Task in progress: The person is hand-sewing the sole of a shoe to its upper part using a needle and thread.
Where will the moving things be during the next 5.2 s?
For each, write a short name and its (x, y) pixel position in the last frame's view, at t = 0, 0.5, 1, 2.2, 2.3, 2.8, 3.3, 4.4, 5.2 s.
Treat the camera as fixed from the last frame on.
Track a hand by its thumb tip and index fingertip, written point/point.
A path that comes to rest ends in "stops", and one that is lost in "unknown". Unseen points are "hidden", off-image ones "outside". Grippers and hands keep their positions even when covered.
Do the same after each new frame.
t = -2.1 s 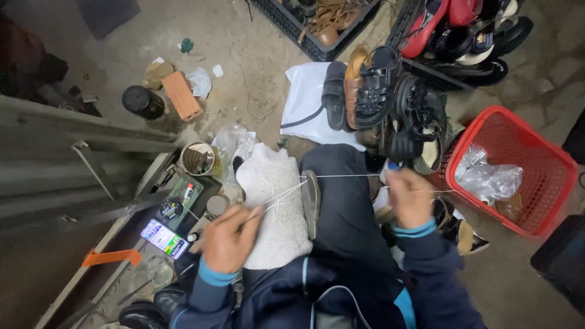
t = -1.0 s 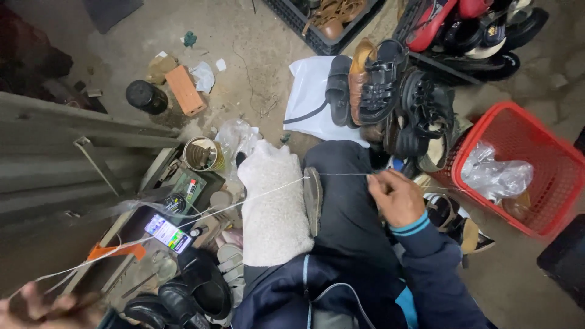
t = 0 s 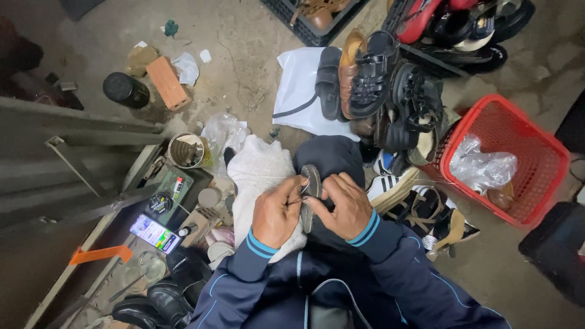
grey shoe sole with white stitching: (310, 196) (324, 197) (334, 195) (306, 196) (307, 193) (306, 200) (306, 200) (306, 200) (306, 195)
hooked sewing awl: (294, 201) (319, 190) (348, 178) (304, 177) (307, 174) (298, 177) (298, 175) (258, 183) (295, 182)
white thread: (303, 181) (315, 174) (326, 171) hidden hidden (313, 171) (315, 170) (324, 176) (303, 174)
left hand: (297, 192)/(305, 182) (262, 197)/(271, 183) (324, 198)/(344, 185) (288, 181)/(305, 183) (286, 182)/(304, 181) (294, 180)/(296, 181) (296, 178)/(294, 180) (260, 180)/(251, 207) (291, 190)/(281, 204)
right hand: (308, 197)/(325, 202) (348, 187)/(357, 165) (348, 187)/(359, 171) (300, 193)/(314, 193) (300, 195)/(316, 192) (321, 184)/(320, 177) (324, 171)/(312, 159) (351, 195)/(340, 199) (311, 185)/(317, 166)

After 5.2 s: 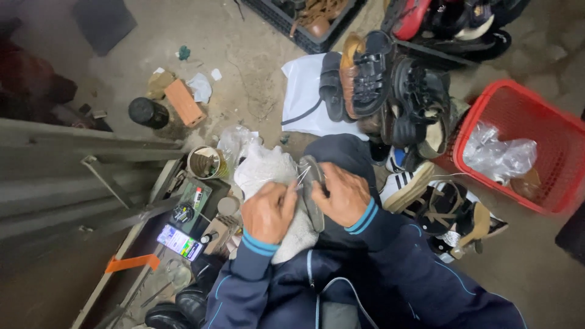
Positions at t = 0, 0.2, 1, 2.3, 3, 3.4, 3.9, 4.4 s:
grey shoe sole with white stitching: (312, 194) (315, 194) (308, 194) (323, 192) (326, 199) (325, 198) (307, 206) (294, 202)
hooked sewing awl: (298, 181) (301, 174) hidden hidden (335, 170) (330, 171) (297, 173) (286, 180)
white thread: (303, 173) (306, 165) (301, 165) (310, 165) (310, 170) (310, 170) (315, 177) (319, 183)
left hand: (295, 189)/(287, 203) (304, 173)/(300, 168) (80, 293)/(73, 283) (283, 195)/(285, 178) (316, 195)/(332, 175) (308, 196)/(326, 176) (271, 187)/(292, 179) (262, 196)/(283, 187)
right hand: (314, 183)/(319, 165) (320, 183)/(324, 168) (369, 149)/(373, 157) (334, 173)/(349, 176) (338, 179)/(353, 190) (334, 180)/(350, 191) (303, 191)/(316, 189) (350, 165)/(348, 167)

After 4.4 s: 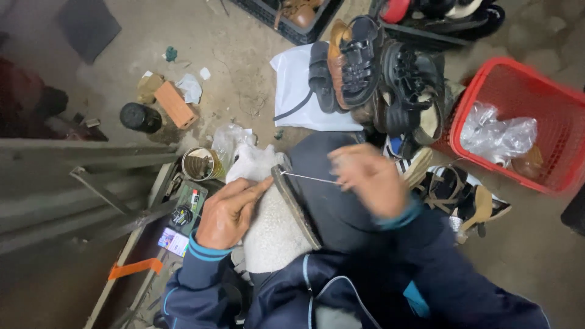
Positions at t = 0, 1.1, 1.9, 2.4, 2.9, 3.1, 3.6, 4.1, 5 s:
grey shoe sole with white stitching: (296, 207) (296, 207) (296, 207) (296, 207) (296, 207) (296, 207) (296, 207) (293, 185) (294, 182)
hooked sewing awl: (275, 177) (256, 196) (246, 149) (245, 160) (228, 182) (232, 179) (240, 171) (249, 164) (148, 224)
white thread: (309, 178) (275, 223) (260, 145) (261, 150) (275, 149) (265, 148) (253, 144) (253, 152) (199, 187)
left hand: (252, 195)/(272, 185) (250, 200)/(254, 195) (243, 150)/(246, 155) (250, 164)/(237, 176) (229, 184)/(227, 200) (223, 177)/(224, 183) (240, 181)/(243, 188) (240, 172)/(232, 176) (126, 226)/(146, 241)
right hand: (340, 158)/(339, 159) (302, 216)/(293, 213) (272, 151)/(257, 138) (278, 147)/(264, 123) (306, 144)/(298, 148) (310, 152)/(304, 163) (257, 168)/(251, 130) (267, 162)/(281, 156) (280, 154)/(303, 162)

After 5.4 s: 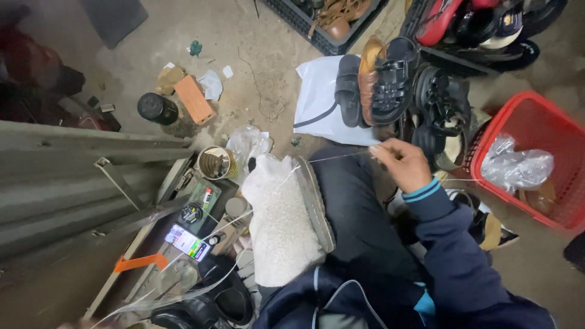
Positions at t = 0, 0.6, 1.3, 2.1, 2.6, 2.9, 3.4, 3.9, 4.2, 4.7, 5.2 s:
grey shoe sole with white stitching: (315, 204) (315, 204) (315, 204) (309, 203) (334, 214) (356, 216) (359, 215) (349, 218) (316, 220) (314, 217) (319, 231)
hooked sewing awl: (222, 220) (269, 203) (286, 185) (287, 193) (311, 188) (328, 185) (337, 179) (324, 182) (288, 188) (296, 180) (285, 190)
white thread: (297, 166) (290, 174) (304, 163) (293, 174) (298, 173) (322, 176) (322, 176) (322, 176) (324, 174) (326, 171) (328, 169)
right hand: (372, 150)/(375, 157) (318, 165)/(317, 165) (331, 160)/(327, 167) (303, 204)/(331, 212) (325, 199)/(340, 184) (352, 200)/(368, 202) (353, 202)/(350, 190) (343, 207)/(338, 183) (306, 217)/(308, 188) (303, 215)/(308, 186) (366, 166)/(372, 160)

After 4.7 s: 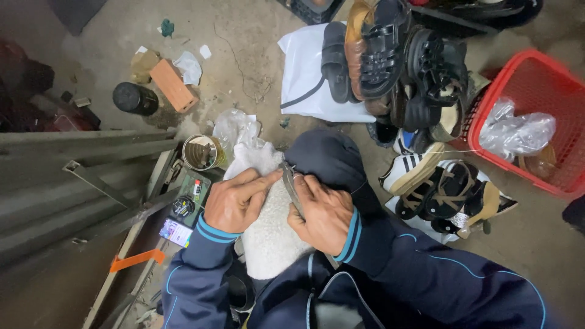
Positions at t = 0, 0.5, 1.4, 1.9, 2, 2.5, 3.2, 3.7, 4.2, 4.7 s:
grey shoe sole with white stitching: (303, 208) (309, 224) (309, 224) (309, 224) (309, 224) (309, 224) (313, 220) (324, 217) (319, 216) (314, 215)
hooked sewing awl: (282, 171) (271, 181) (278, 181) (268, 186) (249, 196) hidden hidden (290, 176) (122, 293) (197, 249)
white thread: (310, 161) (313, 157) (295, 176) (293, 174) (294, 177) (308, 181) (282, 195) (292, 162) (213, 225) (294, 167)
left hand: (262, 185)/(280, 175) (269, 186)/(276, 180) (275, 182)/(278, 182) (277, 187)/(259, 198) (265, 194)/(241, 211) (234, 193)/(252, 212) (277, 213)/(274, 224) (287, 172)/(287, 170) (101, 297)/(117, 293) (155, 258)/(141, 249)
right hand: (292, 207)/(296, 175) (356, 149)/(363, 143) (305, 179)/(292, 163) (308, 181)/(289, 152) (302, 184)/(285, 150) (339, 192)/(331, 192) (292, 192)/(298, 171) (309, 188)/(314, 166) (294, 194)/(303, 168) (371, 141)/(368, 153)

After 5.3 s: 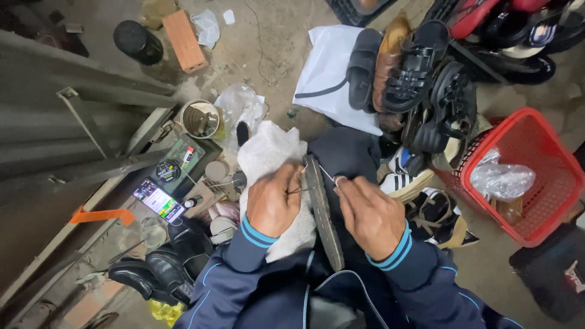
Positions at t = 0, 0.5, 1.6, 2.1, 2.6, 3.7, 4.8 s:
grey shoe sole with white stitching: (324, 212) (324, 212) (372, 217) (360, 213) (351, 211) (330, 232) (329, 222)
hooked sewing awl: (296, 191) (269, 198) (363, 179) (343, 183) (343, 172) (303, 178) (298, 178)
white thread: (321, 169) (307, 170) (307, 170) (307, 170) hidden (315, 177) (313, 177)
left hand: (296, 173)/(300, 171) (285, 194)/(283, 172) (337, 203)/(354, 183) (312, 199)/(336, 190) (314, 185)/(339, 178) (299, 177)/(301, 180) (305, 180)/(293, 182)
right hand: (337, 193)/(336, 181) (311, 200)/(326, 178) (374, 201)/(364, 178) (355, 208)/(363, 186) (342, 207)/(351, 180) (347, 208)/(336, 208) (337, 187)/(321, 153)

